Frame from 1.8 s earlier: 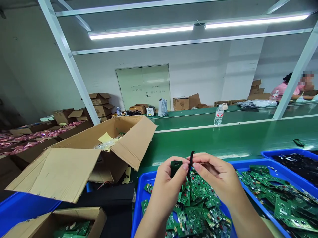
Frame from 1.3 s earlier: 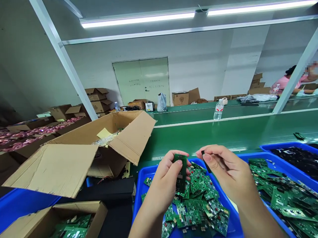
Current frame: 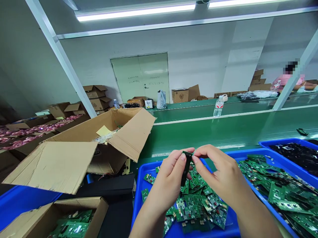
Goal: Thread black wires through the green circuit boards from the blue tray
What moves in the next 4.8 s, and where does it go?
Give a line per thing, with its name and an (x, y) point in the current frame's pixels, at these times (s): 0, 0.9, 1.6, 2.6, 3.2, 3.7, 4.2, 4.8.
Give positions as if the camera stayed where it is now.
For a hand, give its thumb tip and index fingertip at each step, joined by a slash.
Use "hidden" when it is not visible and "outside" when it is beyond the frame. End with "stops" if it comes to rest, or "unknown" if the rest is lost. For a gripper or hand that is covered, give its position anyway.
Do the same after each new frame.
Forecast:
green circuit board: (186, 167) (187, 163) (186, 157) (192, 168) (189, 162) (189, 168) (189, 165) (190, 171)
black wire strip: (202, 162) (204, 148) (195, 170) (198, 181) (192, 162) (193, 161) (191, 158) (194, 158)
left hand: (188, 155)/(197, 152) (201, 168)/(199, 150) (188, 163)/(191, 150) (201, 188)/(195, 162) (194, 174)/(189, 154) (188, 170)/(187, 151) (187, 163)/(186, 148) (192, 177)/(189, 162)
right hand: (197, 158)/(194, 161) (200, 157)/(200, 162) (199, 162)/(197, 170) (194, 178)/(203, 190) (192, 160)/(196, 166) (196, 162)/(190, 162) (202, 162)/(199, 168) (202, 157)/(198, 159)

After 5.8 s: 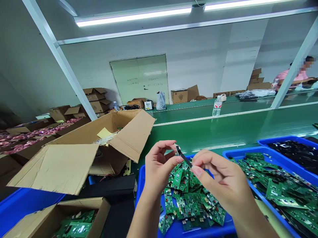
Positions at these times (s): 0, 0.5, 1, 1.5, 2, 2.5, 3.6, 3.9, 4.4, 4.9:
green circuit board: (178, 151) (176, 153) (180, 162) (175, 152) (173, 154) (181, 164) (193, 183) (190, 182) (187, 163) (190, 164)
black wire strip: (185, 159) (185, 166) (183, 162) (186, 160) (183, 163) (188, 159) (198, 165) (194, 172) stops
left hand: (184, 159)/(175, 144) (183, 163)/(172, 147) (185, 173)/(176, 152) (179, 157)/(173, 146) (179, 163)/(169, 151) (190, 177)/(181, 156) (196, 189)/(205, 184) (195, 188)/(202, 179) (186, 167)/(191, 155) (190, 171)/(193, 157)
right hand: (195, 167)/(195, 174) (191, 173)/(194, 180) (185, 165)/(188, 171) (193, 170)/(196, 176) (189, 168)/(195, 178) (189, 159)/(192, 167) (201, 166)/(196, 166) (200, 167)/(192, 161) (203, 159)/(201, 171) (194, 169)/(198, 177)

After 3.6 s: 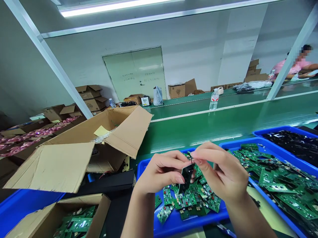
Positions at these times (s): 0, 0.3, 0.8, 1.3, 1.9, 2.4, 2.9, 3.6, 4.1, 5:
green circuit board: (186, 177) (184, 176) (181, 158) (184, 158) (182, 158) (184, 154) (185, 164) hidden hidden hidden
black wire strip: (191, 159) (187, 167) (188, 166) (189, 166) (187, 163) (186, 153) hidden hidden hidden hidden
left hand: (189, 182)/(198, 177) (188, 182)/(196, 172) (181, 162)/(184, 150) (184, 165)/(187, 151) (189, 169)/(187, 151) (190, 158)/(185, 152) (187, 149)/(195, 158) outside outside outside
right hand: (195, 160)/(189, 160) (194, 161)/(185, 156) (196, 153)/(194, 165) (188, 163)/(192, 171) (186, 160)/(187, 168) (190, 153)/(188, 158) (191, 148)/(184, 148) (291, 173)/(295, 175) unknown

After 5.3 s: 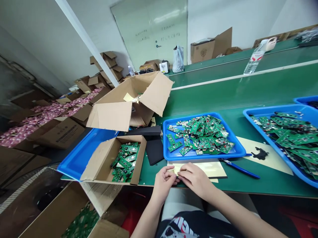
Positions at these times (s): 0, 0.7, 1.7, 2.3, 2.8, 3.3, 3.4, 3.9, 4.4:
black wire strip: (179, 178) (189, 174) (254, 113) (233, 86) (209, 96) (205, 100) (203, 101) (209, 106) (206, 103)
green circuit board: hidden hidden hidden (186, 124) (194, 110) (196, 106) (196, 106) (199, 105) (199, 103)
left hand: (178, 174)/(173, 169) (169, 172)/(170, 168) (192, 130)/(188, 129) (189, 127)/(189, 125) (199, 105)/(196, 108) (201, 105)/(201, 113) (200, 107)/(201, 113) (198, 105)/(200, 113) (199, 103)/(196, 113)
right hand: (181, 176)/(180, 179) (196, 170)/(193, 172) (256, 118)/(252, 113) (235, 91)/(229, 85) (213, 100)/(205, 95) (211, 105)/(227, 75) (210, 108)/(221, 78) (206, 108)/(208, 83) (207, 107)/(206, 85)

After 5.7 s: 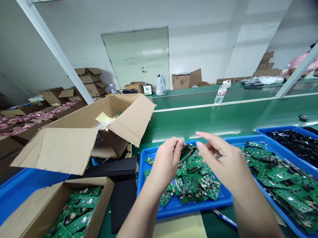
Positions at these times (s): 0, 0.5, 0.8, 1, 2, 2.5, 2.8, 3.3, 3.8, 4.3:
black wire strip: (188, 151) (195, 138) (197, 142) (200, 142) (219, 162) (188, 152) (196, 155) (189, 156) (188, 152) (192, 148)
green circuit board: (185, 152) (187, 148) (189, 154) (192, 153) (183, 153) (180, 148) (180, 147) (181, 147) (182, 147) (190, 151)
left hand: (183, 142)/(186, 150) (188, 140)/(188, 147) (195, 164)/(192, 152) (195, 169)/(194, 151) (175, 146)/(182, 144) (174, 144)/(181, 144) (181, 148)/(188, 151) (176, 146)/(181, 144) (182, 153)/(182, 142) (192, 165)/(191, 148)
right hand: (198, 146)/(194, 138) (191, 148)/(186, 147) (196, 153)/(187, 149) (199, 151)/(191, 148) (220, 127)/(218, 122) (193, 158)/(187, 141) (200, 162)/(201, 143) (195, 161)/(191, 144) (192, 155)/(187, 140) (194, 154)/(191, 149)

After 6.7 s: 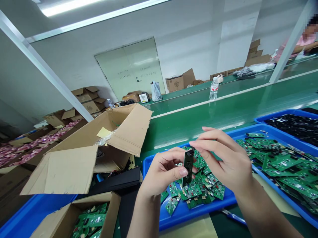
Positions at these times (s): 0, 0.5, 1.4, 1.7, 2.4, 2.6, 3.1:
black wire strip: (190, 149) (182, 152) (185, 154) (184, 155) (189, 161) (184, 157) (188, 145)
green circuit board: (188, 167) (178, 149) (182, 154) (182, 157) (188, 171) (183, 162) (171, 150)
left hand: (191, 173)/(197, 166) (186, 157)/(176, 139) (192, 171)/(182, 147) (192, 175)/(185, 149) (192, 179)/(197, 164) (190, 171)/(189, 158) (177, 159)/(183, 147)
right hand: (200, 146)/(191, 148) (191, 156)/(190, 162) (187, 152)/(190, 159) (187, 151)/(189, 157) (200, 149)/(186, 150) (198, 151)/(183, 146) (192, 156)/(190, 154)

